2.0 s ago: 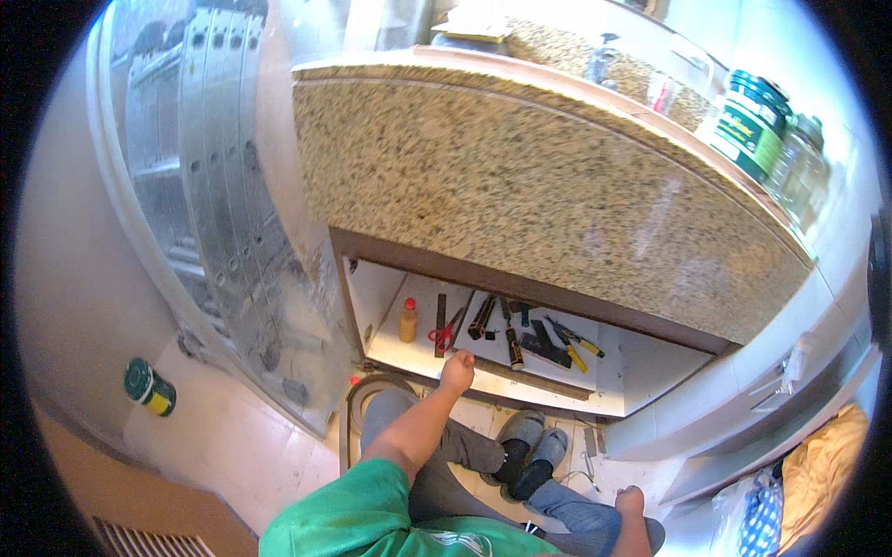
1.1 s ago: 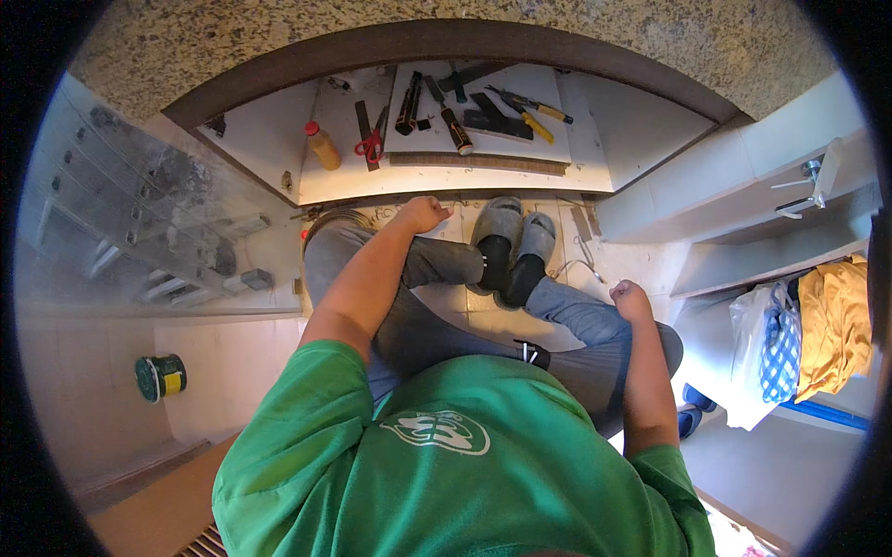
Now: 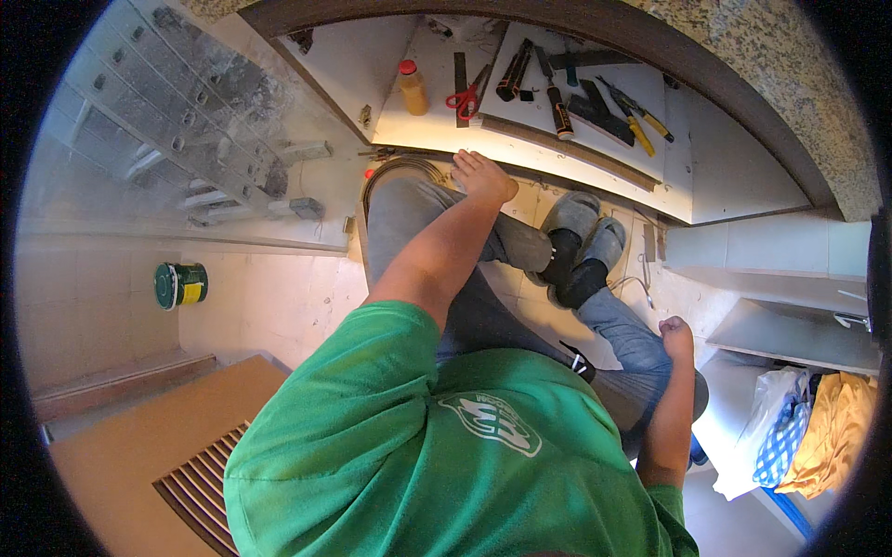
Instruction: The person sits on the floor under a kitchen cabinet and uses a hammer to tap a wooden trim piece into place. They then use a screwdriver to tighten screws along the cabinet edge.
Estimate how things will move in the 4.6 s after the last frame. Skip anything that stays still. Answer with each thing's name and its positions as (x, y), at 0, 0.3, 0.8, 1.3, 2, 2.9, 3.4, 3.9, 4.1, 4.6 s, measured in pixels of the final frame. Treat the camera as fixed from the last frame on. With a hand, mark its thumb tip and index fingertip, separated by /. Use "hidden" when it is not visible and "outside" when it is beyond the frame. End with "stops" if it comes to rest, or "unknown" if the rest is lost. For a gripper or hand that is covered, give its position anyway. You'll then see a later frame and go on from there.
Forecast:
left hand: (504, 179)/(469, 149) (486, 157)/(442, 146) (440, 143)/(424, 139) (401, 152)/(387, 146) (390, 154)/(376, 152) (391, 152)/(380, 156) (396, 152)/(387, 157) (405, 141)/(404, 150) (437, 168)/(429, 170) (443, 210)/(442, 204)

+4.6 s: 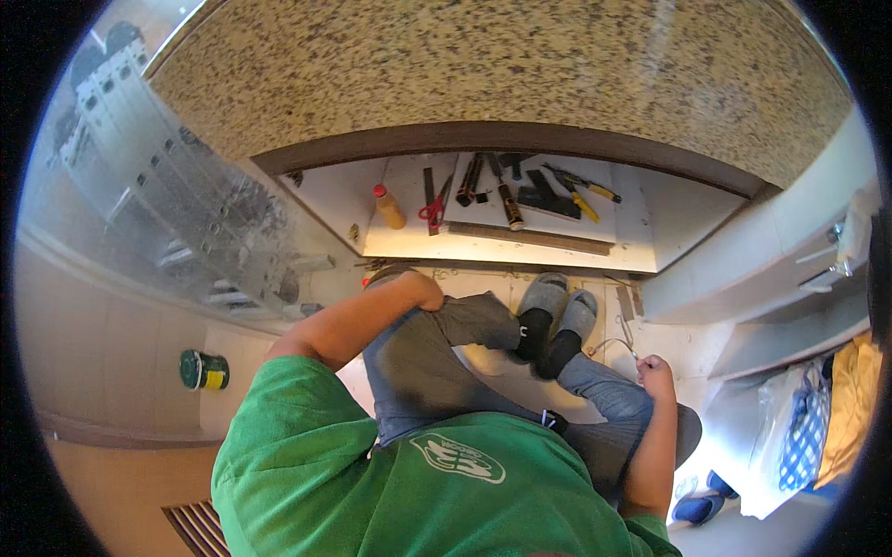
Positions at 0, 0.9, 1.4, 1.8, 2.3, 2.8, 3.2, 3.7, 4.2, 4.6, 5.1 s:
left hand: (425, 307)/(427, 303) (309, 178)/(318, 163) (293, 175)/(301, 163) (283, 175)/(292, 164) (280, 180)/(291, 163) (290, 170)/(315, 148) (298, 170)/(310, 150) (354, 150)/(362, 141) (379, 140)/(396, 123) (401, 170)/(434, 164) (515, 254)/(513, 237)
right hand: (637, 361)/(638, 367) (645, 369)/(644, 372) (646, 372)/(649, 375) (646, 372)/(647, 376) (643, 370)/(647, 375) (644, 372)/(647, 376) (642, 373)/(644, 376) (641, 373)/(645, 377) (642, 374)/(646, 377) (648, 366)/(651, 377) (592, 287)/(594, 281)

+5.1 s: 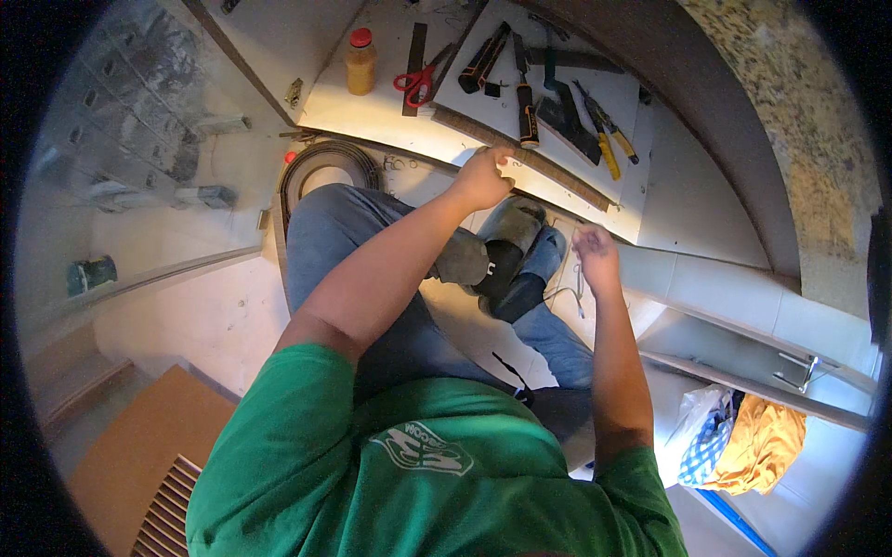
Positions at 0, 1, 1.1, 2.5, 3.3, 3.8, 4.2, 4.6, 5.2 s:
claw hammer with teal handle: (549, 58) (549, 58) (549, 58) (568, 215) (403, 135) (331, 112) (310, 71) (276, 81) (258, 79)
left hand: (507, 172)/(510, 150) (514, 178)/(501, 178) (514, 180)/(501, 180) (505, 110)/(543, 146) (283, 102)/(279, 84) outside (187, 9)/outside (163, 15)/outside (148, 26)/outside
right hand: (576, 238)/(579, 232) (589, 135)/(589, 135) (585, 130)/(584, 130) (614, 300)/(589, 304) (455, 195)/(451, 163) (329, 165)/(326, 133) (295, 125)/(292, 114) (259, 127)/(259, 131) (238, 127)/(236, 126)

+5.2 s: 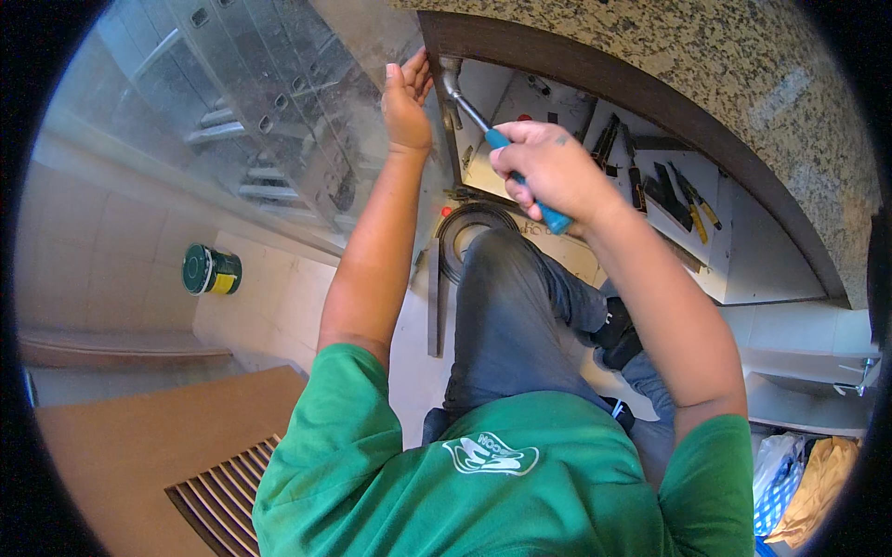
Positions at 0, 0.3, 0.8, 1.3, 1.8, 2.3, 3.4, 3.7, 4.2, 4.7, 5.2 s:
claw hammer with teal handle: (492, 136) (498, 129) (507, 139) (535, 148) (549, 160) (583, 168) (581, 129) (592, 127) (589, 139) (625, 146) (639, 175)
left hand: (385, 66)/(425, 48) (383, 65)/(424, 48) (409, 61)/(419, 49) (457, 64)/(429, 44) (461, 58)/(430, 45) (479, 56)/(425, 30) (484, 54)/(434, 41) (482, 54)/(433, 43) (479, 54)/(429, 49) (474, 54)/(426, 44) (472, 56)/(426, 45)
right hand: (495, 161)/(488, 161) (494, 157)/(495, 163) (505, 156)/(503, 161) (538, 165)/(525, 147) (556, 172)/(547, 176) (582, 178)/(581, 176) (585, 140)/(583, 133) (596, 140)/(594, 134) (600, 148)/(596, 138) (628, 160)/(625, 149) (650, 179)/(649, 165)

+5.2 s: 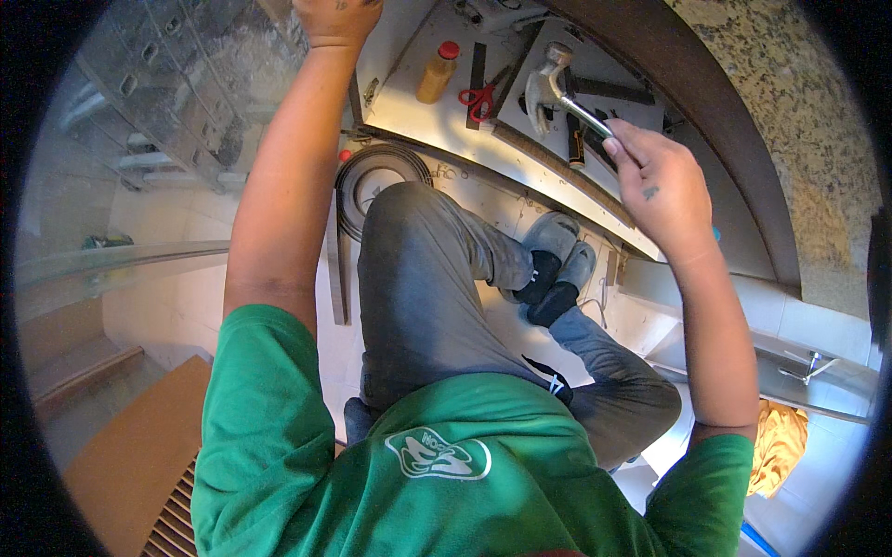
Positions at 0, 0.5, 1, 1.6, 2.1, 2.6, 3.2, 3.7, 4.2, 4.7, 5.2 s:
claw hammer with teal handle: (605, 131) (627, 140) (661, 155) (622, 171) (503, 55) (499, 59) (497, 37) (587, 258) (606, 270) (570, 293) (562, 308)
left hand: outside outside outside outside outside outside outside (366, 2)/outside outside outside outside
right hand: (620, 140)/(618, 121) (636, 160)/(633, 144) (664, 168)/(660, 154) (631, 180)/(629, 165) (518, 72)/(514, 65) (514, 61)/(511, 50) (504, 49)/(500, 38) (586, 263)/(584, 262) (601, 281)/(598, 266) (566, 303)/(561, 295) (558, 320)/(554, 312)

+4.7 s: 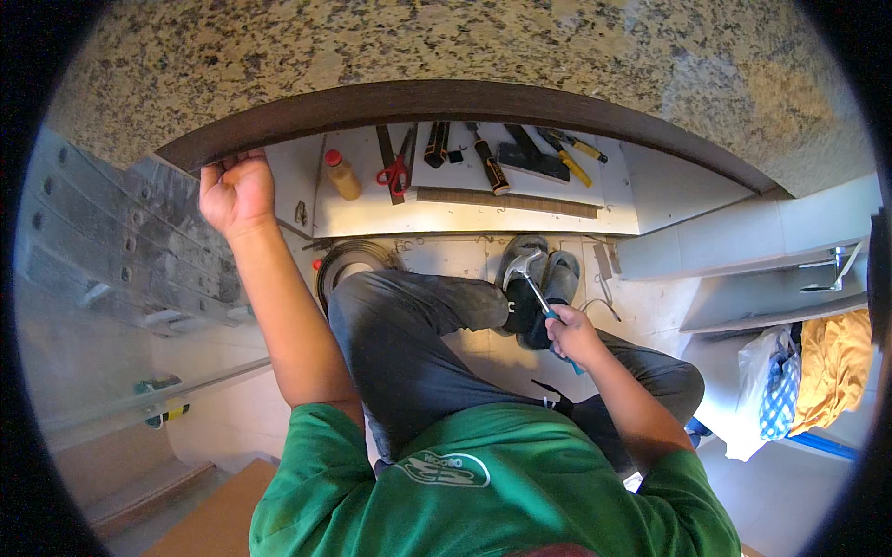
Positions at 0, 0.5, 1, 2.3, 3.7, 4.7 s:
claw hammer with teal handle: (548, 311) (549, 327) (542, 328) (544, 341) (553, 345) (551, 344)
left hand: (203, 157)/(206, 131) (201, 146)/(203, 122) (231, 126)/(242, 99) (408, 111)/(422, 89) (430, 113)/(431, 93) (403, 108)/(415, 92)
right hand: (547, 322)/(542, 315) (548, 339)/(544, 333) (539, 338)/(537, 328) (541, 353)/(537, 347) (551, 353)/(546, 350) (545, 352)/(546, 354)

